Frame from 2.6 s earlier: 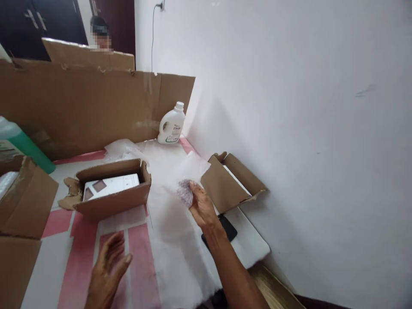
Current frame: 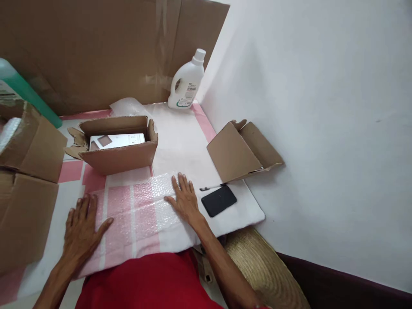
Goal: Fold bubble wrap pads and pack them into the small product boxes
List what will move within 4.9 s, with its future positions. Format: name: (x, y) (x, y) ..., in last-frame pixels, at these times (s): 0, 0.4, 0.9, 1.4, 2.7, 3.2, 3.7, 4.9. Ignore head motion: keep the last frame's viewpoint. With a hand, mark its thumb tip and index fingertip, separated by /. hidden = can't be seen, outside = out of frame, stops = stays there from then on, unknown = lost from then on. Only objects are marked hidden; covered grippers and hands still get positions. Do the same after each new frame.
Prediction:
long bubble wrap sheet: (135, 215) (136, 211) (135, 210) (139, 204) (140, 194) (154, 194) (162, 197) (163, 189)
left hand: (108, 219)/(93, 198) (112, 241)/(115, 228) (97, 241)/(104, 227) (101, 208)/(99, 209) (108, 219)/(112, 212) (124, 232)/(130, 233) (148, 215)/(151, 198) (149, 215)/(157, 208)
right hand: (165, 197)/(172, 177) (166, 232)/(163, 217) (172, 210)/(169, 213) (183, 193)/(185, 197) (168, 200)/(171, 178) (137, 229)/(139, 214) (168, 203)/(168, 205) (161, 218)/(162, 208)

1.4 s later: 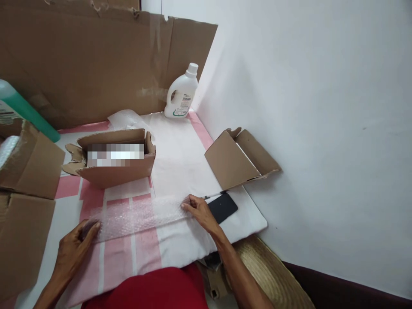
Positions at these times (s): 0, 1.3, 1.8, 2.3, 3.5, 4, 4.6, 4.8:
long bubble wrap sheet: (138, 218) (139, 206) (154, 207) (162, 209) (162, 201) (163, 209) (164, 204) (167, 204)
left hand: (99, 224)/(97, 224) (107, 235)/(111, 227) (124, 251)/(129, 251) (148, 231)/(151, 211) (149, 230)/(158, 222) (152, 222)/(154, 218) (158, 217)/(161, 207) (156, 214)/(163, 208)
right hand: (183, 204)/(186, 208) (168, 211)/(171, 189) (137, 245)/(138, 228) (169, 216)/(169, 218) (161, 232)/(162, 221) (172, 220)/(167, 219) (172, 203)/(171, 202) (175, 201)/(175, 201)

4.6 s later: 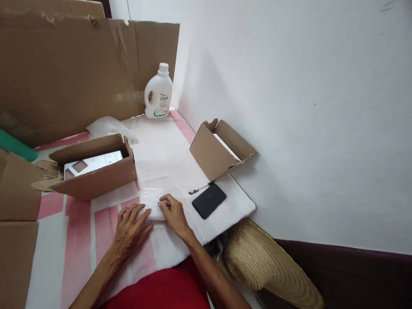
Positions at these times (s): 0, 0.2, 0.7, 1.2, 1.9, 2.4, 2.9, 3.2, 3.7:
cardboard box with white product carton: (91, 167) (91, 167) (91, 167) (91, 167) (91, 167) (91, 167) (91, 167) (91, 167) (143, 170)
long bubble wrap sheet: (152, 205) (154, 205) (154, 201) (151, 199) (90, 165) (98, 167) (96, 166) stops
left hand: (146, 220)/(149, 209) (144, 217)/(152, 210) (149, 197)/(147, 188) (133, 203)/(141, 195) (73, 171)/(85, 164) (87, 175)/(98, 170) (83, 169)/(90, 167) (32, 175)/(30, 165) (89, 187)/(95, 169)
right hand: (160, 203)/(158, 203) (161, 201)/(162, 201) (158, 208)/(157, 191) (157, 190)/(150, 185) (105, 161)/(105, 158) (104, 163)/(102, 158) (104, 163)/(107, 158) (125, 136)/(130, 135) (167, 149)/(158, 143)

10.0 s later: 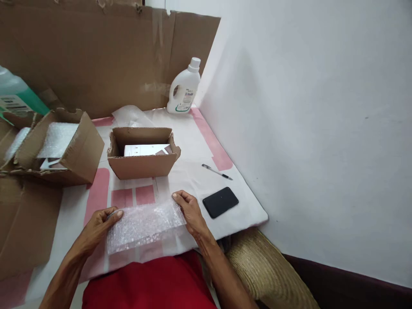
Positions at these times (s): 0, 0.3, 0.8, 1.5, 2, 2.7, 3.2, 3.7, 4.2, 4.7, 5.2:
square bubble wrap sheet: (145, 226) (143, 233) (153, 226) (133, 224) (125, 228) (130, 224) (131, 226) (133, 226) (133, 216) stops
left hand: (123, 211)/(116, 225) (111, 207)/(112, 224) (145, 225)/(151, 212) (120, 205)/(114, 219) (130, 207)/(129, 191) (132, 242)/(125, 221) (120, 251)/(131, 243) (109, 248)/(114, 235) (110, 229)/(108, 226) (107, 236)/(106, 235) (118, 235)/(116, 218)
right hand: (173, 195)/(174, 201) (170, 199)/(179, 212) (171, 196)/(175, 209) (170, 186)/(171, 192) (116, 217)/(123, 190) (150, 213)/(159, 196) (160, 244)/(153, 220) (164, 225)/(158, 225) (157, 205)/(162, 203) (156, 204)/(157, 210) (150, 221)/(154, 203)

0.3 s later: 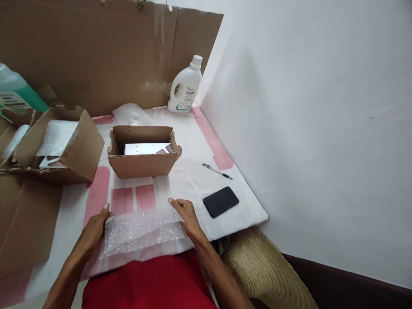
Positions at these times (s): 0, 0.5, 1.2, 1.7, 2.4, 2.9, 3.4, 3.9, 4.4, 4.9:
square bubble wrap sheet: (143, 232) (154, 225) (133, 224) (125, 227) (130, 224) (131, 225) (133, 225) (133, 215) stops
left hand: (111, 206)/(112, 223) (146, 224)/(151, 212) (120, 204)/(114, 218) (130, 206)/(129, 190) (132, 241)/(125, 220) (120, 250)/(132, 243) (109, 247)/(114, 234) (110, 228)/(108, 225) (107, 235)/(106, 234) (118, 234)/(116, 217)
right hand: (170, 198)/(180, 211) (171, 195)/(175, 208) (170, 185)/(171, 191) (116, 216)/(123, 189) (150, 212)/(159, 195) (160, 243)/(153, 219) (165, 225)/(159, 224) (157, 204)/(162, 202) (156, 203)/(157, 209) (150, 220)/(154, 203)

